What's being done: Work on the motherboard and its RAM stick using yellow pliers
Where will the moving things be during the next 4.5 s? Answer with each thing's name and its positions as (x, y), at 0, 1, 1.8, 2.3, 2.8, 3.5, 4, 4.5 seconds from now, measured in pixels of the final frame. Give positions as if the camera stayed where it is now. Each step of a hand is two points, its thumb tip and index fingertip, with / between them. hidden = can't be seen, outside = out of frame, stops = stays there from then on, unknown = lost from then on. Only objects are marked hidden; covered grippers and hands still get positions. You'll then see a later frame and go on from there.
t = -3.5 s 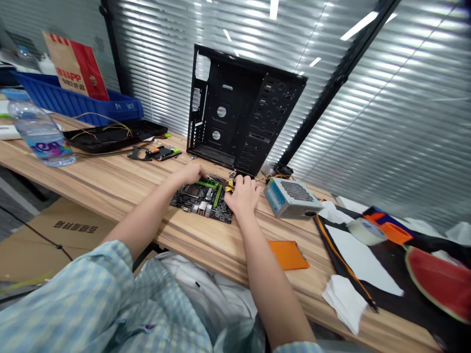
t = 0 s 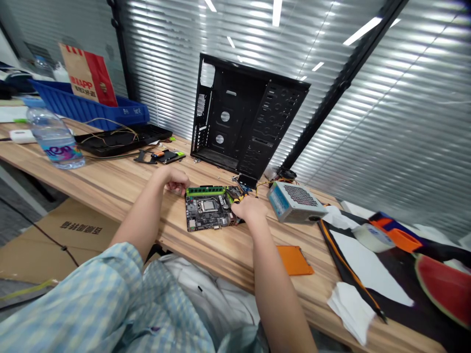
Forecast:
left hand: (185, 191)/(181, 192) (185, 192)/(182, 194) (185, 191)/(182, 193) (210, 184)/(213, 184) (219, 190)/(224, 187) stops

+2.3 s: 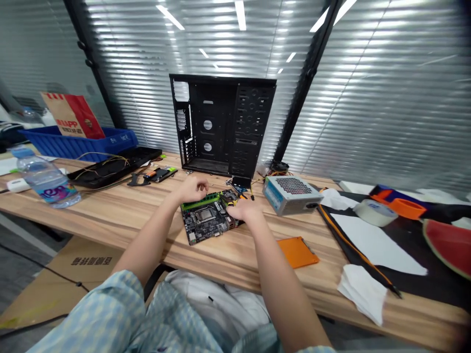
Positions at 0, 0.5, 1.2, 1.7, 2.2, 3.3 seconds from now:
left hand: (203, 194)/(206, 193) (214, 198)/(218, 193) stops

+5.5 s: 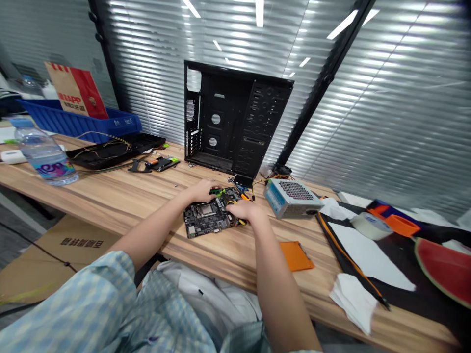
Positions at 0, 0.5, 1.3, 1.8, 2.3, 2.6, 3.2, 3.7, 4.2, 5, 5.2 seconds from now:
yellow-handled pliers: hidden hidden (231, 194) (236, 185) (237, 180) (237, 177) (230, 181) (227, 184) (225, 186) stops
left hand: (216, 195)/(222, 190) (216, 195)/(222, 189) (214, 191)/(218, 182) (182, 186)/(174, 180) (177, 182)/(174, 181) (194, 165)/(193, 166) (210, 168)/(212, 166) (208, 167)/(211, 166) (207, 168)/(209, 167) stops

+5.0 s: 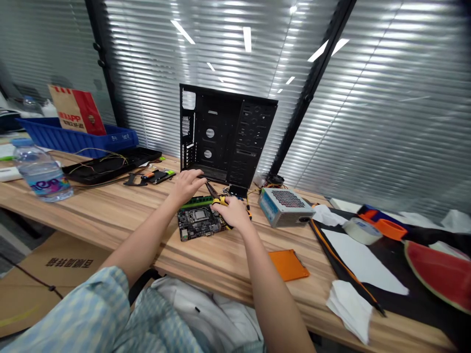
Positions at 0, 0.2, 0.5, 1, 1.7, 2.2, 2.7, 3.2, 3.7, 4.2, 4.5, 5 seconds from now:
left hand: (200, 182)/(205, 181) (201, 182)/(206, 180) (203, 178)/(204, 175) (209, 178)/(207, 180) (209, 180)/(207, 181) (210, 181)/(208, 182) (211, 181)/(208, 183) (211, 182)/(208, 184) (203, 174)/(200, 173) (208, 181)/(208, 182) (209, 181)/(209, 183) (206, 179)/(208, 179)
right hand: (212, 206)/(217, 209) (213, 206)/(218, 209) (215, 203)/(221, 205) (218, 203)/(226, 200) stops

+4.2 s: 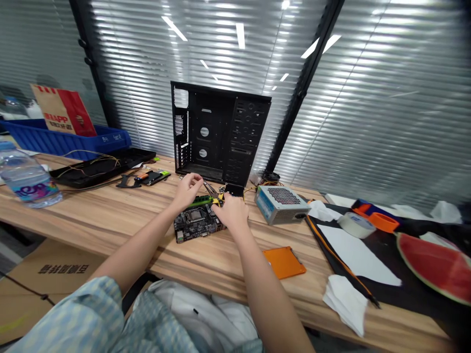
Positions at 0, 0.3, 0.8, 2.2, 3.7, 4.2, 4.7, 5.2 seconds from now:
left hand: (203, 181)/(203, 182) (204, 181)/(204, 184) (200, 179)/(203, 179) (180, 191)/(178, 192) (195, 198)/(195, 198) (196, 195)/(196, 195) (182, 181)/(182, 183) (172, 191)/(171, 190)

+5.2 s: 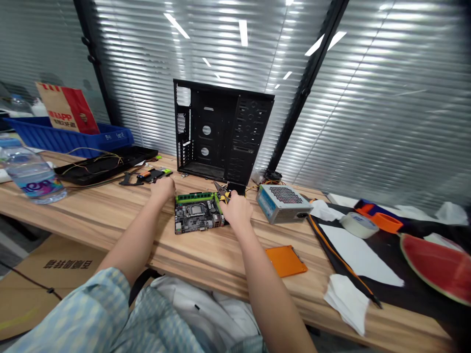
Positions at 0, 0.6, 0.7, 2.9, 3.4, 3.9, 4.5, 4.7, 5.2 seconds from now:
yellow-handled pliers: (224, 195) (223, 196) (223, 196) (227, 198) (229, 202) (233, 199) stops

